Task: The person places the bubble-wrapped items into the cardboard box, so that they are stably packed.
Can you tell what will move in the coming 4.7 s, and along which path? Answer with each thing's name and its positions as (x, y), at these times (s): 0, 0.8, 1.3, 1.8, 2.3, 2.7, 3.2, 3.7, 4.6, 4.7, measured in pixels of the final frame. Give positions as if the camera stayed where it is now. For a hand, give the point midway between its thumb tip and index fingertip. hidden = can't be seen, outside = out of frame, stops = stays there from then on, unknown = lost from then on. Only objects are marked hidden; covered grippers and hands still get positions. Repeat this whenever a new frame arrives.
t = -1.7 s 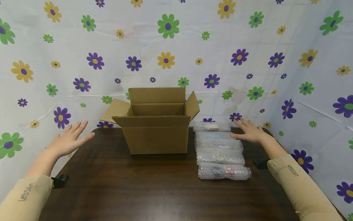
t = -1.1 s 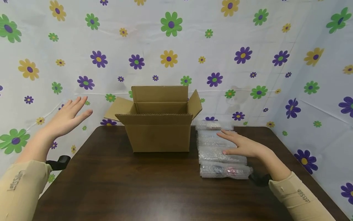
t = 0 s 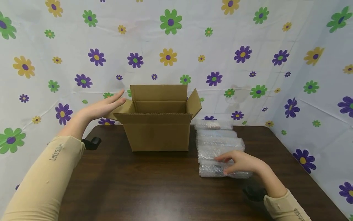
bubble-wrapped item with dark and red contents: (225, 170) (225, 170) (225, 170) (225, 170) (225, 170) (224, 168) (227, 157) (225, 146) (202, 124) (199, 123)
left hand: (122, 94) (126, 111) (128, 120) stops
right hand: (219, 168) (220, 171) (221, 174) (220, 174) (220, 173) (219, 169) (222, 156) (219, 145) (197, 122) (191, 121)

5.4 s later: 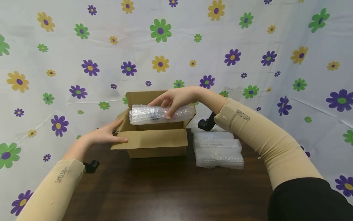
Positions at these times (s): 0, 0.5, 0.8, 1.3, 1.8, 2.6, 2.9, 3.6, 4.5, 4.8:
bubble-wrapped item with dark and red contents: (162, 114) (155, 116) (155, 118) (157, 121) (155, 122) (171, 128) hidden hidden hidden hidden
right hand: (156, 113) (150, 115) (150, 117) (152, 120) (149, 121) (151, 122) (153, 122) (176, 118) (210, 142) (214, 146)

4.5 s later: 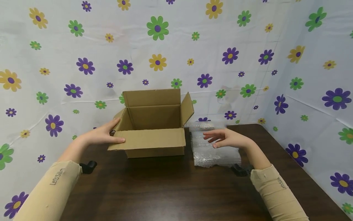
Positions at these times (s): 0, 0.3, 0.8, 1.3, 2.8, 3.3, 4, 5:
large bubble-wrapped item: (217, 157) (217, 157) (217, 157) (217, 157) (218, 156) (217, 153) (217, 143) (225, 120)
right hand: (208, 141) (212, 145) (213, 148) (211, 154) (212, 156) (209, 153) (211, 142) (218, 117)

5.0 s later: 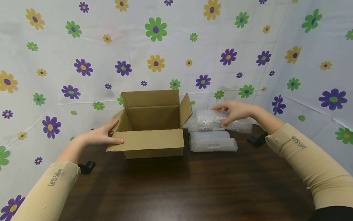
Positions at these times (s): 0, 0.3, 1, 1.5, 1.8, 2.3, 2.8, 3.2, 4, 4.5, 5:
large bubble-wrapped item: (223, 121) (225, 110) (208, 94) (185, 93) (171, 95) (157, 100) (153, 106) (154, 110) (156, 112) (156, 113) hidden
right hand: (217, 118) (219, 108) (202, 91) (178, 90) (164, 91) (150, 97) (146, 103) (147, 107) (149, 110) stops

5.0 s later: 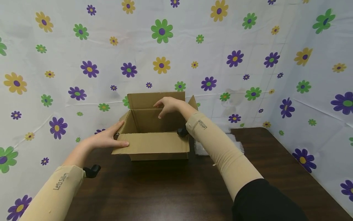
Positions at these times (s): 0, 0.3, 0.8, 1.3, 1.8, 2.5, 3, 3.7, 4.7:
right hand: (155, 112) (155, 110) (168, 106) (197, 108) (209, 129) (215, 145) (214, 148) stops

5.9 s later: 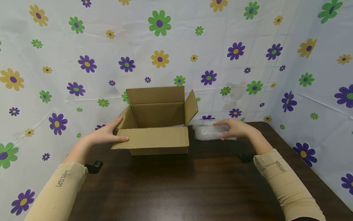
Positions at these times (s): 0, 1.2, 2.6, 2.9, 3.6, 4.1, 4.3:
small bubble-wrapped item: (218, 133) (226, 100) (181, 86) (169, 91) (158, 98) (156, 104) (156, 105)
right hand: (218, 132) (225, 99) (179, 84) (167, 88) (154, 97) (152, 103) (152, 104)

